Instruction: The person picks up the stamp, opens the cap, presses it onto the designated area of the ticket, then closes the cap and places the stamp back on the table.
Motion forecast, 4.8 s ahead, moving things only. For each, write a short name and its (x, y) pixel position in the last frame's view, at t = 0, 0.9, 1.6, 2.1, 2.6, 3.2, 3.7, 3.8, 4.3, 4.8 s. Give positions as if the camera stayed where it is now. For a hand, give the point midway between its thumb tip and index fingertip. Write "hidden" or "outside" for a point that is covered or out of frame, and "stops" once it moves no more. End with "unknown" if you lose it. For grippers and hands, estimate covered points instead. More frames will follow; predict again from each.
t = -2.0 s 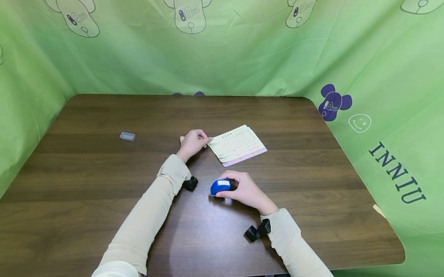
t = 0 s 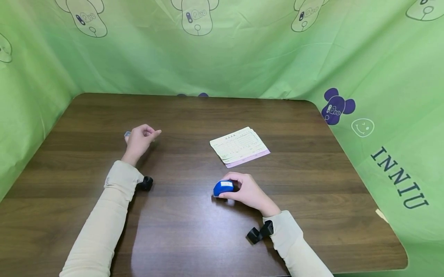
clear plastic stamp cap: (128, 135) (128, 135) (131, 136) (131, 135) (135, 135) (150, 138) (158, 146) (158, 147) (162, 153) (166, 155)
left hand: (169, 133) (148, 134) (143, 135) (144, 137) (146, 136) (163, 138) (173, 145) (174, 147) (176, 154) (179, 157)

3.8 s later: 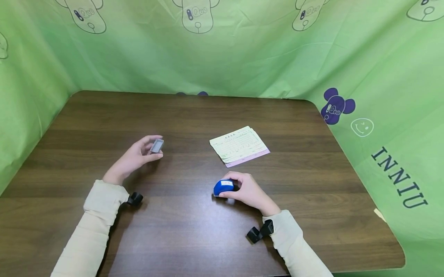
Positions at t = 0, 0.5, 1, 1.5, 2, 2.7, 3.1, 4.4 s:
clear plastic stamp cap: (157, 145) (161, 151) (165, 154) (170, 155) (182, 163) (189, 170) (194, 175) (205, 187)
left hand: (174, 146) (176, 153) (179, 156) (185, 157) (196, 166) (203, 174) (207, 180) (217, 191)

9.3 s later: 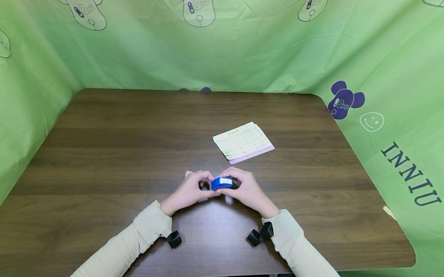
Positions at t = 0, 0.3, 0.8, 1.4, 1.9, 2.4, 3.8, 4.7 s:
blue stamp: (221, 184) (221, 184) (221, 184) (222, 184) (226, 180) (232, 174) (258, 157) (276, 149)
clear plastic stamp cap: hidden hidden hidden hidden hidden hidden (250, 163) (267, 154)
right hand: (228, 185) (228, 185) (228, 186) (228, 186) (233, 181) (240, 175) (266, 157) (285, 148)

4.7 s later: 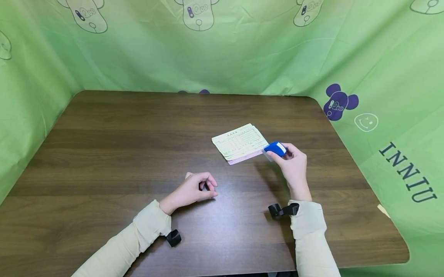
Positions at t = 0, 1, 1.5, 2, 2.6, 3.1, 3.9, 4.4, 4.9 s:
blue stamp: (275, 149) (286, 149) (287, 149) (288, 151) stops
clear plastic stamp cap: (266, 154) (277, 153) (279, 155) (280, 157) (281, 161) hidden hidden hidden (280, 162)
right hand: (284, 148) (296, 147) (297, 148) (297, 149) (298, 151) (298, 153) (297, 154) (296, 151) (298, 148)

